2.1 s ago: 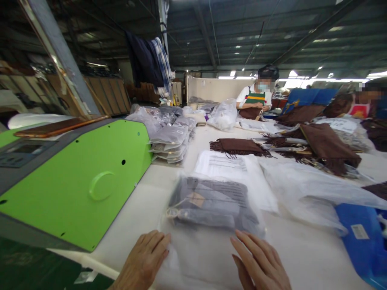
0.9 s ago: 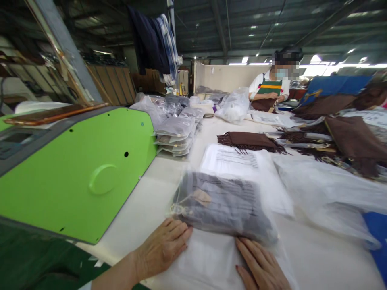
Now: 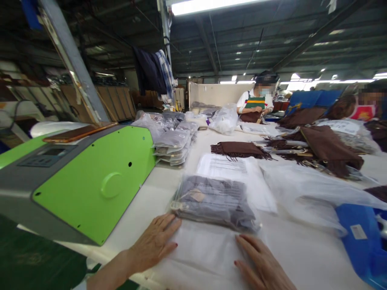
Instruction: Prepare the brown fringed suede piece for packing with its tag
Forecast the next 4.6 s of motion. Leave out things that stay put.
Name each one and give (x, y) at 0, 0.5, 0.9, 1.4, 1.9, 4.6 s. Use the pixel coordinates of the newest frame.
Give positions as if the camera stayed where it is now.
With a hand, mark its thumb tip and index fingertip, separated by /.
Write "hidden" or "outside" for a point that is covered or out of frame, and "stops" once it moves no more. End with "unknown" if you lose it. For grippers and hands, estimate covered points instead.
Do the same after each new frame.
left hand: (172, 241)/(180, 222) (154, 224)/(174, 223) (166, 203)/(166, 214) (169, 200)/(170, 202) (185, 207)/(198, 209) (220, 216)/(229, 208)
right hand: (242, 259)/(239, 237) (277, 255)/(256, 240) (262, 234)/(253, 232) (252, 223)/(255, 232) (254, 222)/(255, 229) (290, 251)/(287, 256)

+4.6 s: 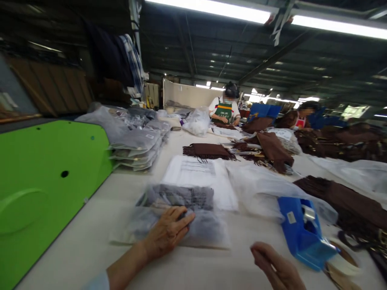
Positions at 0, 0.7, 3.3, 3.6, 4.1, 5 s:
dark item in clear plastic bag: (175, 216) (176, 214) hidden hidden hidden (168, 213)
right hand: (247, 251)/(245, 256) (204, 209)/(208, 213) (322, 224)/(318, 233) (349, 257)/(336, 256) (323, 261)/(316, 270) (150, 211)/(154, 215)

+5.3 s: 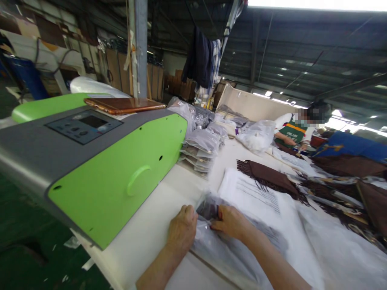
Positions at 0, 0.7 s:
dark item in clear plastic bag: (236, 240) (245, 252)
right hand: (214, 224)/(218, 221) (226, 280)/(218, 258)

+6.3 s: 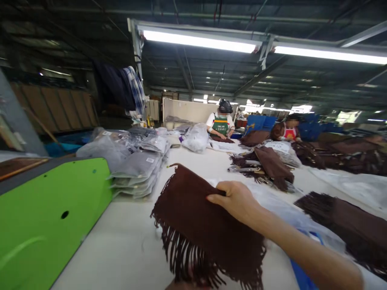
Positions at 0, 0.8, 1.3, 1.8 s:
brown fringed suede pouch: (206, 224) (189, 270) (196, 288) (210, 273)
left hand: (207, 284)/(208, 256) outside/(174, 273) (158, 287)/(165, 280) (158, 253)/(165, 254)
right hand: (211, 198)/(222, 203) (194, 250)/(193, 258) (231, 273)/(218, 249) (230, 261)/(241, 264)

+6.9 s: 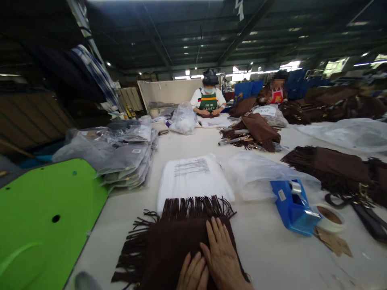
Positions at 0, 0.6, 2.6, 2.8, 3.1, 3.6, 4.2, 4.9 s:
brown fringed suede pouch: (184, 248) (190, 249) (176, 247) (186, 245) (193, 242) (190, 248) (192, 214) (192, 223)
right hand: (200, 243)/(206, 224) (209, 252)/(205, 233) unknown

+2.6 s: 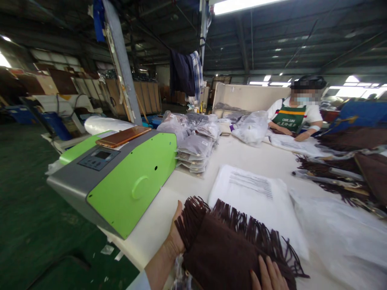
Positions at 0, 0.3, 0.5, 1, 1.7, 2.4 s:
brown fringed suede pouch: (233, 254) (240, 259) (240, 261) (240, 265) (250, 232) (251, 242)
left hand: (187, 202)/(210, 214) (247, 265)/(234, 231) (256, 279)/(242, 240) (207, 210)/(204, 213) (235, 206)/(237, 218) (237, 252)/(257, 238)

